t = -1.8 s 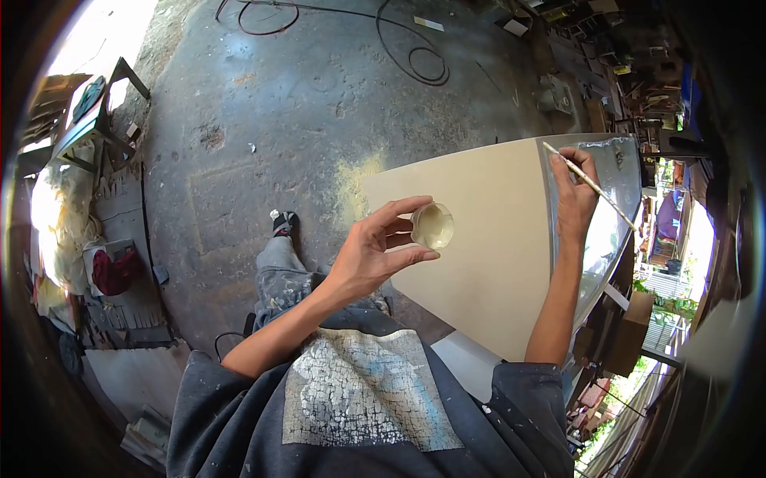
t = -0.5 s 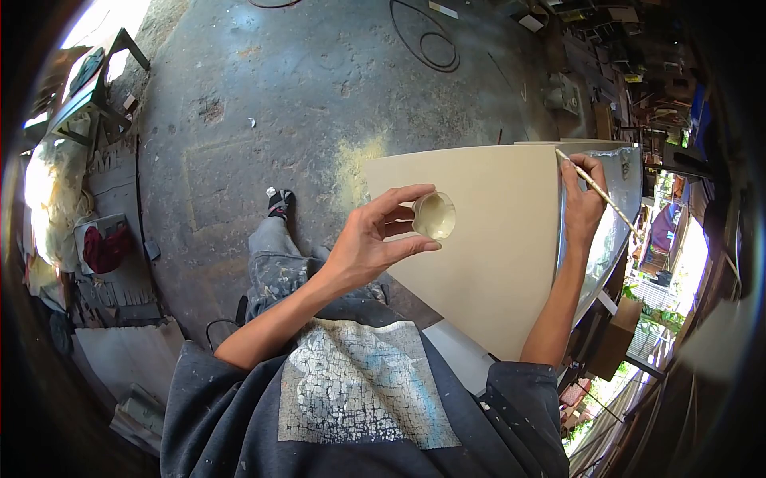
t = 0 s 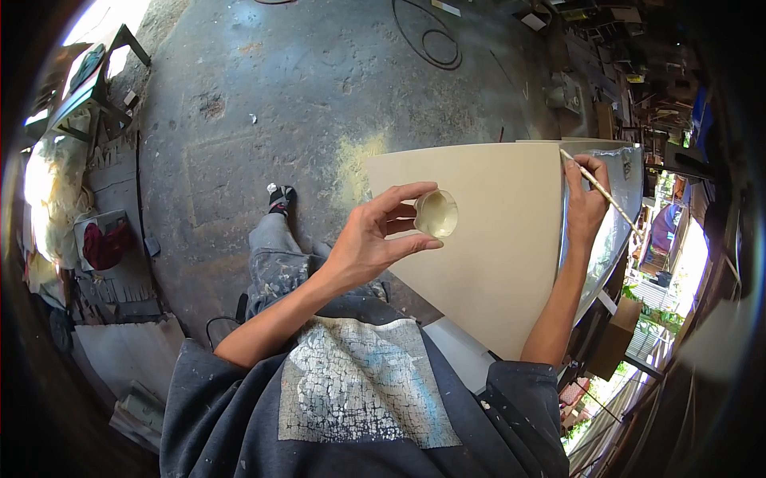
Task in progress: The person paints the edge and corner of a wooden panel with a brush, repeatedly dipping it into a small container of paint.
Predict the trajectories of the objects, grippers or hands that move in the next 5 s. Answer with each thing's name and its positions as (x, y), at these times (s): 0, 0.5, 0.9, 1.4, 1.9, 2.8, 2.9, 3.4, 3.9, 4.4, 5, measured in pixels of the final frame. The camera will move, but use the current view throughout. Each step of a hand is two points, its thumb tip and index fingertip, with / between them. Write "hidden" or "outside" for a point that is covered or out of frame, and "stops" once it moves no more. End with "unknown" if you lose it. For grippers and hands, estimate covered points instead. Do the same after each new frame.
thin white paintbrush: (600, 188) (600, 189) (599, 188) (598, 191) (598, 193) (597, 196) (598, 197) (598, 196) (598, 195) (600, 198) (536, 249)
right hand: (572, 161)/(575, 160) (571, 162)/(575, 161) (571, 161)/(575, 160) (570, 165)/(576, 164) (569, 166)/(575, 165) (569, 169)/(575, 166) (569, 168)/(575, 167) (569, 168)/(574, 167) (571, 167)/(576, 166) (570, 168)/(575, 168) (484, 233)/(491, 223)

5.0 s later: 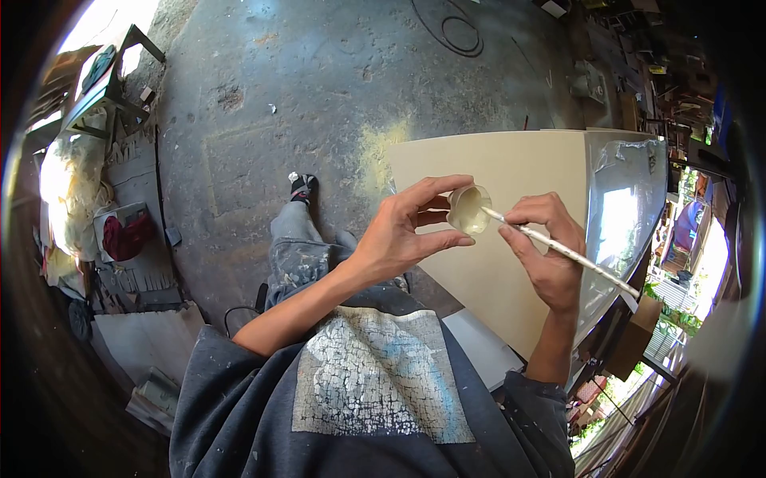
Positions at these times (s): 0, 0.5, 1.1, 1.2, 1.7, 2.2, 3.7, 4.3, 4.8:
thin white paintbrush: (560, 249) (563, 244) (562, 253) (571, 254) (631, 207) (628, 196) stops
right hand: (506, 228)/(513, 218) (508, 229)/(517, 218) (517, 244)/(522, 234) (526, 241)/(532, 231) (603, 174)/(608, 172) (598, 164)/(602, 162) stops

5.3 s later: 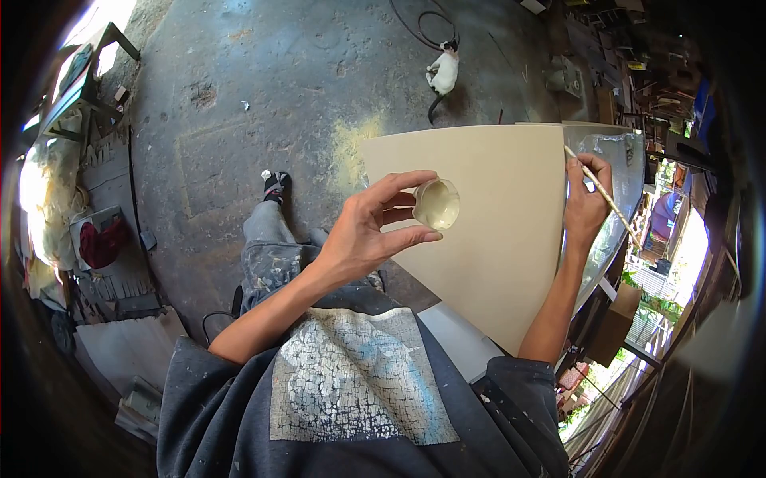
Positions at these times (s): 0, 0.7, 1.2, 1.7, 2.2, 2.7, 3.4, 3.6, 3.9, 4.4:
thin white paintbrush: (603, 192) (602, 193) (602, 198) (601, 199) (599, 204) (597, 229) (526, 195) (528, 198) (528, 210) (508, 285)
right hand: (574, 160)/(580, 158) (574, 160)/(579, 158) (576, 164)/(581, 163) (574, 165)/(579, 164) (573, 170)/(578, 168) (583, 180)/(586, 170) (542, 175)/(541, 158) (543, 178)/(543, 162) (539, 192)/(541, 173) (487, 246)/(495, 227)

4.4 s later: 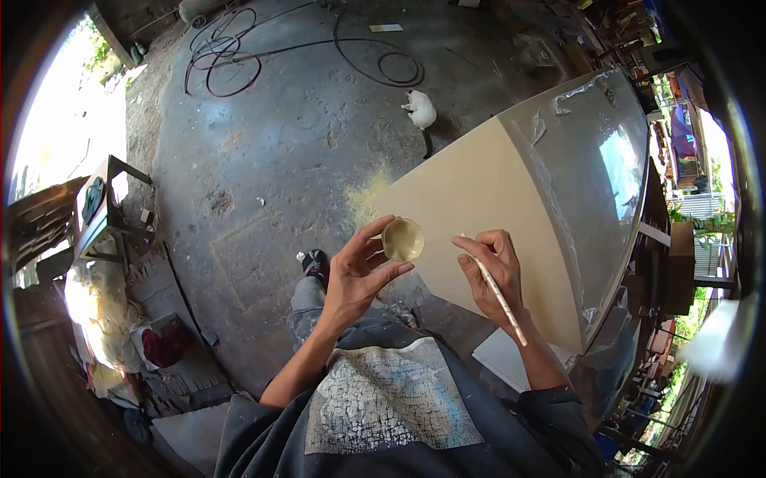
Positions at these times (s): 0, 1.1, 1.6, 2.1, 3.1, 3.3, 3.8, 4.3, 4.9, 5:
small clear cup of cream paint: (402, 240) (465, 324) (398, 346) (289, 353) (299, 368) (301, 372) (305, 375) stops
thin white paintbrush: (494, 287) (547, 329) (497, 365) (402, 395) (372, 433) (366, 436) (350, 435) (348, 436) (359, 430) (352, 431)
left hand: (410, 268)/(395, 219) (466, 345)/(453, 298) (384, 364)/(387, 319) (272, 364)/(286, 324) (277, 378)/(299, 340) (277, 382)/(302, 343) (281, 386)/(305, 344) (292, 391)/(309, 347) stops
right hand: (462, 259)/(460, 239) (517, 326)/(521, 317) (469, 356)/(471, 349) (368, 380)/(375, 375) (332, 414)/(341, 407) (325, 413)/(334, 410) (318, 408)/(324, 409) stops

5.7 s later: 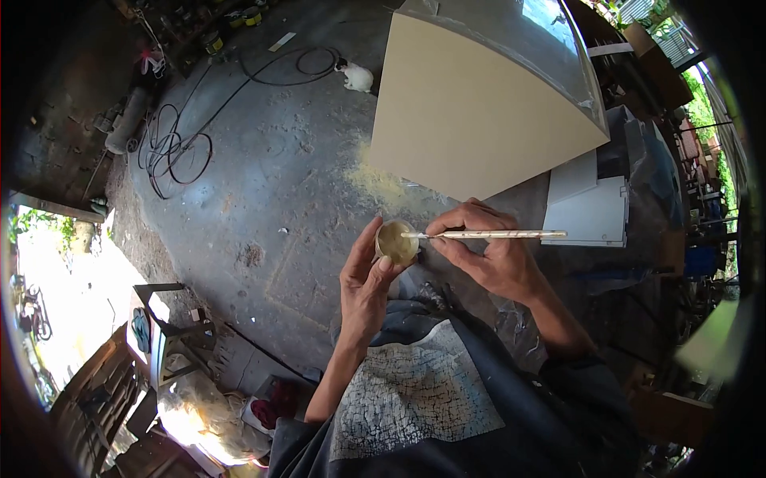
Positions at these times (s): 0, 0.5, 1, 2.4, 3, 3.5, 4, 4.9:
small clear cup of cream paint: (396, 243) (403, 243) (404, 244) (550, 197) (543, 182) (529, 166) (537, 172) (557, 200)
thin white paintbrush: (483, 234) (493, 227) (496, 238) (619, 194) (599, 133) (602, 138) (598, 138) (632, 139)
left hand: (387, 256)/(380, 221) (391, 257)/(393, 225) (387, 256)/(393, 226) (550, 203)/(538, 188) (544, 187)/(530, 172) (528, 169)/(518, 159) (538, 177)/(524, 165) (558, 210)/(543, 194)
right hand: (439, 243)/(438, 231) (461, 233)/(458, 230) (464, 246)/(459, 240) (606, 189)/(603, 185) (588, 118)/(596, 117) (590, 120)/(598, 120) (594, 126)/(597, 124) (616, 132)/(614, 124)

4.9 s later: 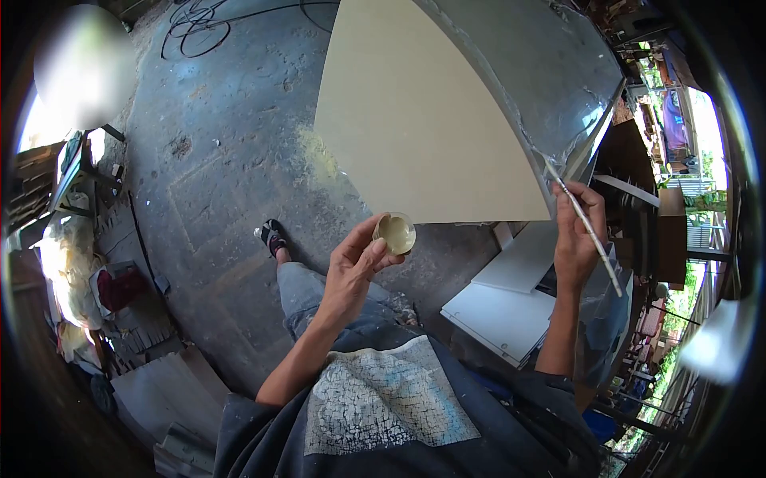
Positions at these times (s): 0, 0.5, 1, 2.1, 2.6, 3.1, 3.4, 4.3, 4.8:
thin white paintbrush: (585, 225) (544, 229) (537, 228) hidden (534, 227) stops
right hand: (563, 199)/(568, 186) (532, 196)/(539, 187) (528, 194)/(535, 184) unknown

